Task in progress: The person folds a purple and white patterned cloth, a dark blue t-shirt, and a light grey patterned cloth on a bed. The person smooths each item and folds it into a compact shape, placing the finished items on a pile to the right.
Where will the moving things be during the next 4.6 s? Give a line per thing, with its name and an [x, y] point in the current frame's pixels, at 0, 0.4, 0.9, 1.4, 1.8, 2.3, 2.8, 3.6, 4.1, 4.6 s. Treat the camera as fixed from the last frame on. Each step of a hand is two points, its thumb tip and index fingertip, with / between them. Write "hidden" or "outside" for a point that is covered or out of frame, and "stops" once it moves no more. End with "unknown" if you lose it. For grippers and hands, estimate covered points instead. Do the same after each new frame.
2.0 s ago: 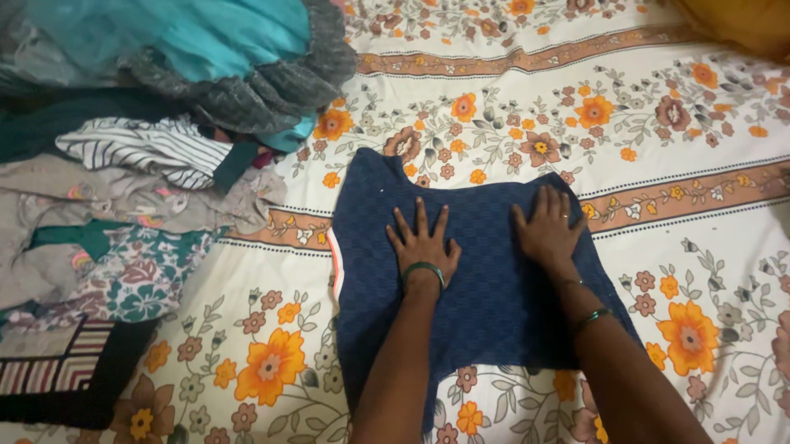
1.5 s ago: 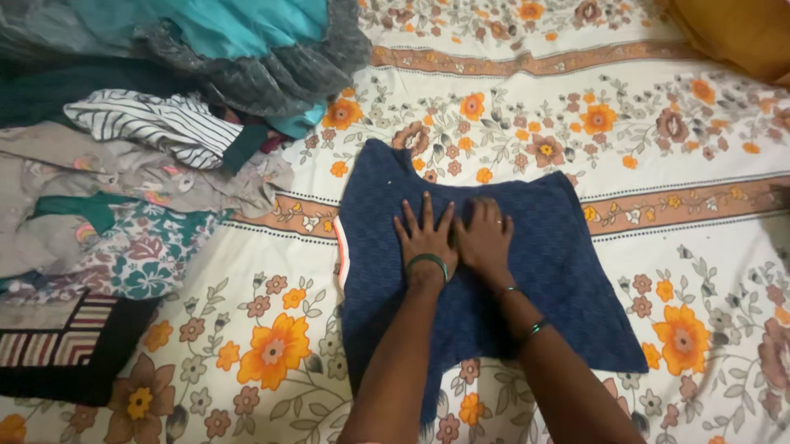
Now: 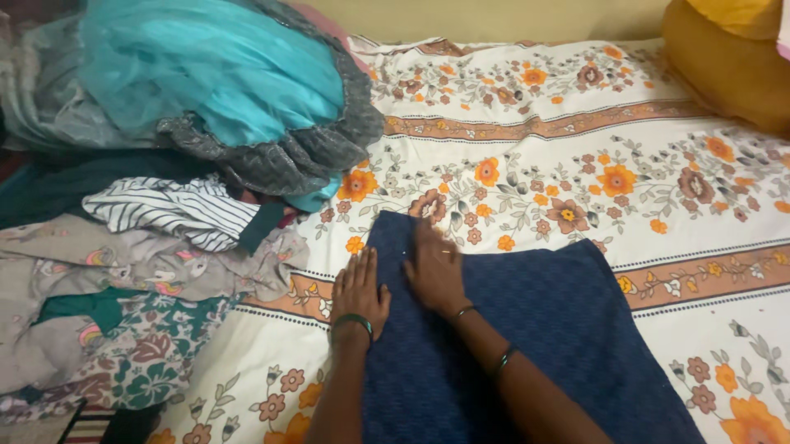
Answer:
left hand: [385, 286]/[370, 249] [387, 285]/[372, 249] [388, 286]/[375, 250] [387, 287]/[375, 250] [391, 298]/[404, 261] [439, 292]/[421, 256] [450, 302]/[415, 253] [454, 325]/[440, 289] [431, 327]/[400, 298] [471, 370]/[452, 334]
right hand: [404, 260]/[416, 229] [415, 262]/[425, 235] [386, 250]/[396, 219] [391, 247]/[413, 216] [420, 278]/[438, 243] [438, 296]/[451, 265] [524, 295]/[528, 263] [494, 314]/[519, 284] [597, 337]/[626, 308] [549, 362]/[581, 336]

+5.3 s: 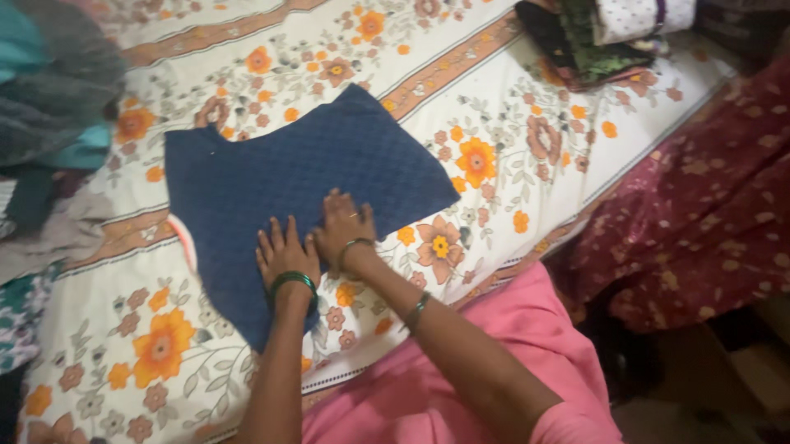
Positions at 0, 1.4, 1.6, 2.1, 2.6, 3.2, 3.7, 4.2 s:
dark blue t-shirt: [296, 197] [296, 197] [296, 197] [296, 197] [296, 197] [299, 199] [310, 208] [317, 205]
left hand: [303, 242]/[284, 212] [225, 261]/[205, 239] [258, 247]/[251, 218] [248, 213]/[231, 188] [215, 172]/[181, 150] [206, 169]/[197, 159] [210, 228]/[204, 210] [227, 247]/[214, 242]
right hand: [311, 226]/[326, 194] [275, 332]/[259, 330] [282, 310]/[277, 313] [251, 212]/[248, 192] [331, 114]/[330, 91] [320, 120]/[293, 98] [255, 182]/[242, 171] [270, 201]/[257, 193]

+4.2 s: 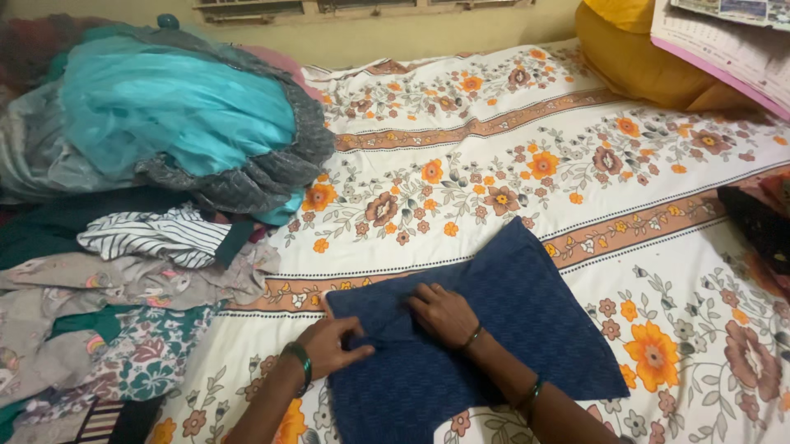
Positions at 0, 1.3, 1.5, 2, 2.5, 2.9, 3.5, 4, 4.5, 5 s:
dark blue t-shirt: [469, 343] [458, 339] [459, 339] [465, 337] [459, 331] [458, 344] [448, 345] [468, 339] [462, 336] [439, 343]
left hand: [367, 348]/[355, 336] [449, 311]/[456, 290] [437, 312]/[452, 294] [451, 312]/[462, 298] [455, 298]/[449, 268] [457, 297]/[456, 280] [337, 304]/[324, 279] [363, 301]/[381, 287] [389, 308]/[375, 289] [412, 320]/[402, 290]
right hand: [415, 313]/[406, 301] [500, 252]/[503, 248] [520, 263]/[523, 265] [536, 268]/[550, 252] [548, 241]/[557, 243] [466, 288]/[478, 274] [501, 277]/[529, 256] [383, 331]/[374, 314] [381, 352]/[371, 345] [449, 304]/[467, 272]

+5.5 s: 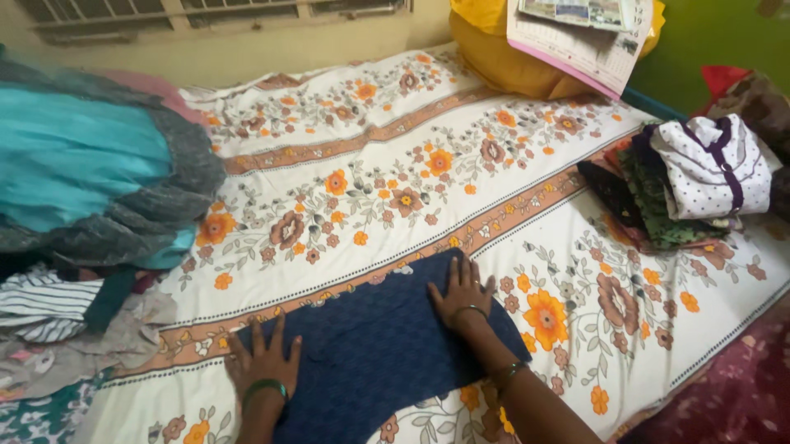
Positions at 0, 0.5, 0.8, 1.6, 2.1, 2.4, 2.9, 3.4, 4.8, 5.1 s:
dark blue t-shirt: [370, 352] [365, 340] [366, 343] [359, 325] [359, 325] [359, 325] [359, 325] [363, 334] [372, 304] [360, 308]
left hand: [299, 341]/[278, 314] [261, 339]/[253, 323] [256, 331]/[249, 323] [320, 314]/[309, 282] [279, 334]/[251, 311] [339, 340]/[324, 311] [278, 384]/[279, 355] outside/[306, 427] [309, 321]/[315, 299] [314, 325]/[314, 307]
right hand: [429, 285]/[455, 257] [416, 271]/[405, 262] [415, 267]/[417, 267] [328, 313]/[342, 276] [416, 280]/[436, 253] [339, 341]/[353, 302] [422, 319]/[431, 284] [358, 440]/[331, 427] [315, 320]/[314, 306] [373, 327]/[357, 300]

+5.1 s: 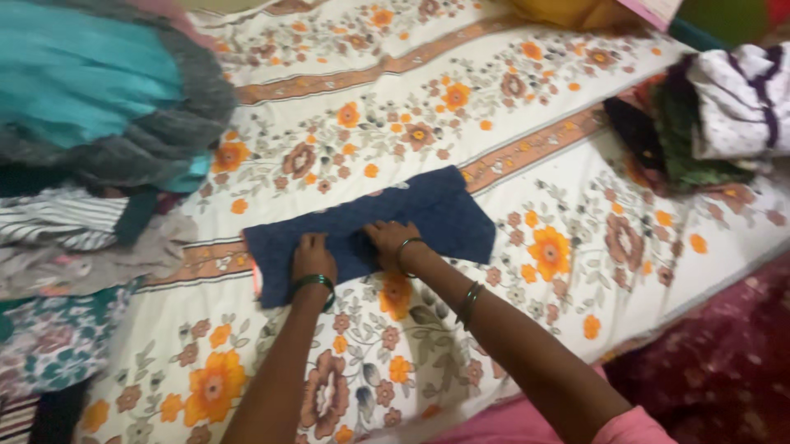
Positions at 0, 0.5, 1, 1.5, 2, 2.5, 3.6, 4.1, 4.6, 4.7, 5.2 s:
left hand: [325, 252]/[325, 235] [395, 240]/[385, 222] [386, 217]/[379, 212] [394, 231]/[397, 217] [396, 240]/[394, 213] [315, 242]/[294, 220] [317, 232]/[318, 226] [314, 247]/[289, 222] [344, 231]/[335, 211] [343, 236]/[328, 212] [344, 235]/[324, 210]
right hand: [380, 255]/[365, 229] [482, 216]/[475, 211] [457, 194]/[461, 186] [403, 212]/[409, 201] [421, 208]/[443, 181] [432, 204]/[450, 176] [322, 265]/[324, 244] [333, 249]/[341, 215] [334, 271]/[335, 231] [334, 251]/[327, 218] [373, 218]/[372, 193]

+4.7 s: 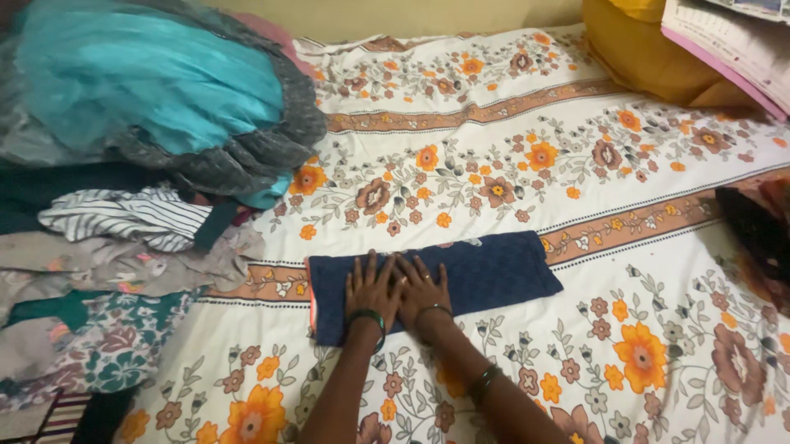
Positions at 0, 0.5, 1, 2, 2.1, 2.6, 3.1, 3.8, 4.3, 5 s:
dark blue t-shirt: [434, 281] [434, 281] [434, 281] [434, 281] [434, 281] [434, 281] [434, 281] [434, 281] [426, 280] [383, 293]
left hand: [402, 279]/[391, 251] [405, 280]/[388, 249] [444, 282]/[441, 254] [357, 269]/[361, 247] [340, 271]/[342, 245] [343, 262]/[331, 236] [426, 289]/[430, 262] [479, 281]/[477, 253] [489, 291]/[491, 253] [399, 251]/[409, 264]
right hand: [392, 295]/[390, 259] [436, 267]/[439, 240] [450, 281]/[453, 249] [376, 273]/[385, 240] [347, 297]/[353, 261] [335, 353]/[331, 318] [484, 272]/[489, 243] [519, 251]/[538, 239] [509, 252]/[530, 239] [400, 293]/[392, 280]

